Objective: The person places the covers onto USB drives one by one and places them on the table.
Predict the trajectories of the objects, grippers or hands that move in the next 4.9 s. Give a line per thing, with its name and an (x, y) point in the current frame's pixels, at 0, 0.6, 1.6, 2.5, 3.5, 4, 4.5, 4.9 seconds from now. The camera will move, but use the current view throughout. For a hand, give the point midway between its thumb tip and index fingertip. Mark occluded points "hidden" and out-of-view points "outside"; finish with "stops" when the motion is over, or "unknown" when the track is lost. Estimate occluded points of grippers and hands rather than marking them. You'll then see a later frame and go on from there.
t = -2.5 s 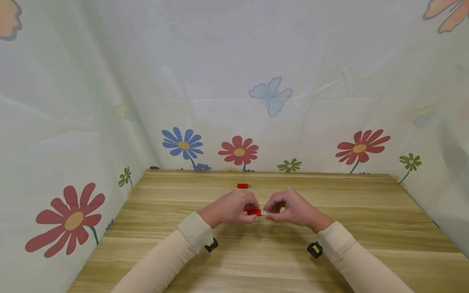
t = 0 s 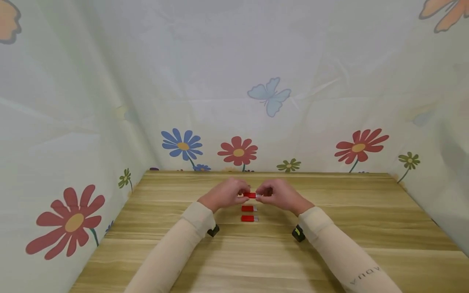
left hand: (253, 197) (250, 198) (250, 201) (250, 201) (250, 192) (249, 185) (247, 185) (245, 186)
right hand: (259, 197) (256, 198) (256, 200) (257, 200) (263, 190) (283, 185) (289, 186) (289, 187)

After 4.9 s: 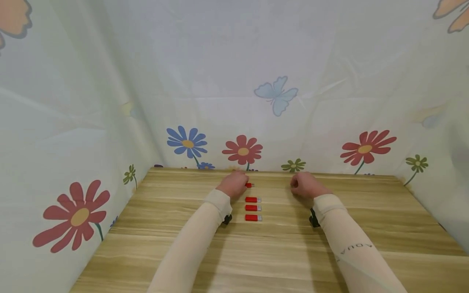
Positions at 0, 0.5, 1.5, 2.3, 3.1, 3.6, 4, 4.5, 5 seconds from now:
red USB drive: (248, 185) (249, 185) (248, 185) (246, 187) (248, 189) (251, 193) (252, 199) (253, 201) (254, 205)
clear USB cap: hidden hidden hidden hidden (287, 192) (281, 194) (276, 198) (272, 202) (270, 205)
left hand: (249, 185) (250, 185) (250, 185) (247, 188) (251, 189) (254, 193) (256, 200) (257, 202) (259, 205)
right hand: (293, 187) (294, 188) (296, 191) (295, 192) (289, 192) (283, 195) (277, 198) (273, 203) (271, 206)

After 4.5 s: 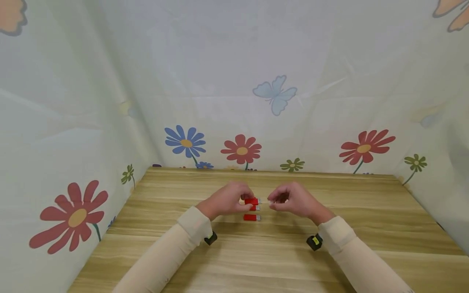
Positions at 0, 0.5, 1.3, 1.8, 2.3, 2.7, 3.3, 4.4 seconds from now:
red USB drive: (251, 201) (253, 204) (254, 207) (254, 207) (254, 207) (256, 207) (256, 208) (253, 191)
clear USB cap: (270, 202) (268, 205) (267, 207) (266, 207) (265, 207) (266, 208) (265, 208) (262, 192)
left hand: (256, 202) (257, 204) (259, 206) (259, 207) (260, 207) (260, 207) (261, 209) (258, 192)
right hand: (271, 202) (270, 205) (268, 207) (269, 207) (267, 207) (267, 208) (266, 208) (260, 192)

